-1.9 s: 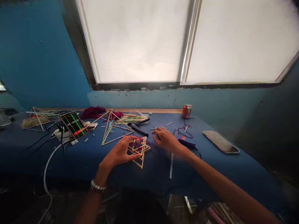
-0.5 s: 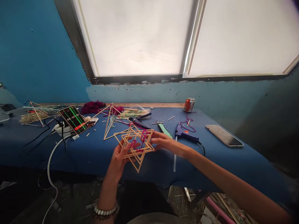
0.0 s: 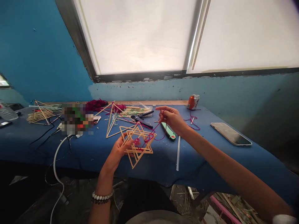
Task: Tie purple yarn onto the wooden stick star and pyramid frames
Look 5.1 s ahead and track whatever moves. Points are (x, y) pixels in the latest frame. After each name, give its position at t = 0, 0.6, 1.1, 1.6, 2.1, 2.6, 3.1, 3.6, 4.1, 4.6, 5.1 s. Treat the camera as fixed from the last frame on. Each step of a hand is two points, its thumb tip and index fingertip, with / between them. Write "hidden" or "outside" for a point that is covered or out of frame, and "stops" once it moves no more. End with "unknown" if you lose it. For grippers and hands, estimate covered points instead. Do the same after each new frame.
wooden stick star: (137, 143) (137, 138) (136, 138) (125, 143) (116, 147) (111, 144) (110, 138) (114, 135) (119, 136) (117, 145) (108, 153)
purple yarn strand: (155, 130) (150, 131) (151, 125) (153, 125) (135, 137) (140, 129) (144, 136) (135, 138) (138, 134) (142, 136) (143, 139)
left hand: (135, 139)/(132, 133) (135, 132)/(133, 127) (134, 133)/(132, 126) (122, 139)/(116, 130) (114, 144)/(106, 133) (114, 144)/(102, 135) (116, 139)/(101, 132) (123, 142)/(104, 137) (127, 140)/(110, 135) (111, 147)/(106, 140) (98, 151)/(99, 144)
right hand: (160, 111)/(156, 109) (141, 122)/(143, 125) (157, 101)/(156, 103) (168, 101)/(167, 99) (138, 143)/(137, 143) (148, 123)/(146, 130) (163, 133)/(161, 138) (138, 132)/(134, 130) (143, 128)/(144, 129) (134, 158)/(136, 147) (165, 136)/(165, 139)

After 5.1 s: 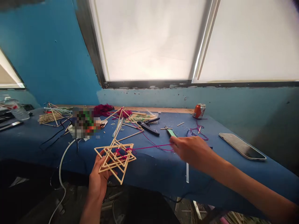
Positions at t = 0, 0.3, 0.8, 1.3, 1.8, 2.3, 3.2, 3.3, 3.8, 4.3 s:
wooden stick star: (116, 159) (119, 153) (140, 146) (143, 145) (145, 149) stops
purple yarn strand: (152, 146) (158, 131) (171, 130) (153, 139) (150, 139) stops
left hand: (107, 157)/(107, 149) (112, 153)/(109, 146) (141, 150)/(140, 155) (136, 142)/(131, 147) (147, 139)/(148, 139) (148, 138)/(148, 139) (147, 138)/(148, 139) (147, 138)/(147, 139) (148, 138)/(149, 139) (148, 138)/(150, 138)
right hand: (174, 145)/(174, 148) (183, 120)/(183, 123) (172, 110)/(171, 113) (156, 137)/(155, 138) (153, 139)/(154, 140) (154, 140)/(154, 140) (156, 142)/(155, 143) (157, 142)/(155, 143) (154, 139)/(152, 139) (153, 138)/(151, 139)

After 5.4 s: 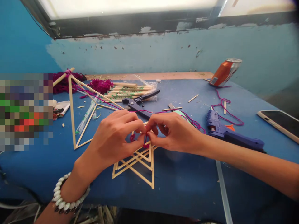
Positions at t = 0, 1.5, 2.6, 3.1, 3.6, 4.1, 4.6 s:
wooden stick star: (140, 156) (143, 154) (143, 156) (147, 157) (146, 157) (147, 157) (146, 154)
purple yarn strand: (146, 132) (149, 134) (150, 135) (152, 133) (152, 136) (151, 132) (152, 132)
left hand: (142, 131)/(142, 135) (145, 132)/(145, 135) (146, 132)/(147, 135) (146, 134)/(146, 135) (146, 133)/(148, 134) (145, 136)/(146, 138) (150, 136)/(147, 136)
right hand: (152, 135)/(149, 134) (155, 137)/(152, 135) (155, 136)/(155, 137) (159, 136)/(157, 135) (159, 136)/(155, 136) (159, 136)/(157, 135) (157, 134)/(158, 137)

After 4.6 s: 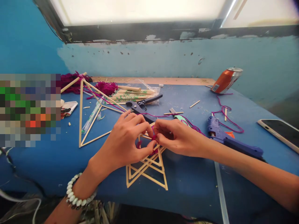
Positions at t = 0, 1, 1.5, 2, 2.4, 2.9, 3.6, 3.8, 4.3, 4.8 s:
purple yarn strand: (154, 135) (154, 135) (155, 131) (154, 133) (153, 132) (152, 131) (154, 144) (141, 158) (157, 150) (156, 143)
left hand: (152, 139)/(149, 139) (153, 138)/(152, 137) (145, 139)/(146, 141) (150, 134)/(148, 137) (152, 136)/(148, 134) (144, 131)/(143, 133) (147, 144)/(142, 156) unknown
right hand: (159, 137)/(159, 139) (156, 137)/(159, 139) (160, 133)/(160, 134) (158, 134)/(161, 135) (156, 133)/(157, 134) (159, 132)/(162, 133) (158, 132)/(161, 133) (160, 132)/(162, 133) (161, 131)/(162, 133) (162, 131)/(156, 129)

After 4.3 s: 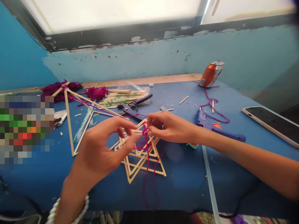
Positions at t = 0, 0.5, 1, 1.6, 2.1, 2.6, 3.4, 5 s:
purple yarn strand: (148, 149) (146, 143) (146, 143) (146, 129) (147, 133) (148, 132) (142, 127) (180, 88)
left hand: (134, 138)/(133, 134) (137, 133)/(140, 134) (140, 132)/(142, 131) (137, 134)/(138, 136) (138, 132)/(141, 134) (141, 129)/(144, 127) (139, 121)/(137, 123) (139, 131)/(143, 130)
right hand: (151, 131)/(152, 133) (151, 131)/(145, 130) (150, 127)/(147, 127) (153, 120)/(151, 120) (153, 129)/(146, 134) (157, 129)/(150, 136) (141, 128)/(142, 132) unknown

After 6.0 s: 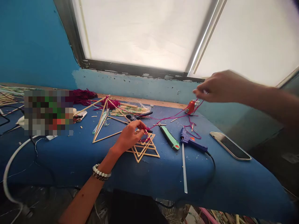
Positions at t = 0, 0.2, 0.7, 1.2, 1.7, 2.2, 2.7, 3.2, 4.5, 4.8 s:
purple yarn strand: (173, 117) (162, 127) (146, 131) (148, 130) (149, 131) (147, 132) (147, 133) (154, 127) (144, 132) (145, 133)
left hand: (145, 128)/(147, 130) (143, 124)/(142, 126) (143, 130)/(145, 131) (146, 132)/(147, 131) (147, 131)/(147, 131) (142, 132)/(145, 133) (143, 132)/(144, 133) (142, 133)/(144, 133) (143, 134)/(143, 134) (146, 137)/(144, 137)

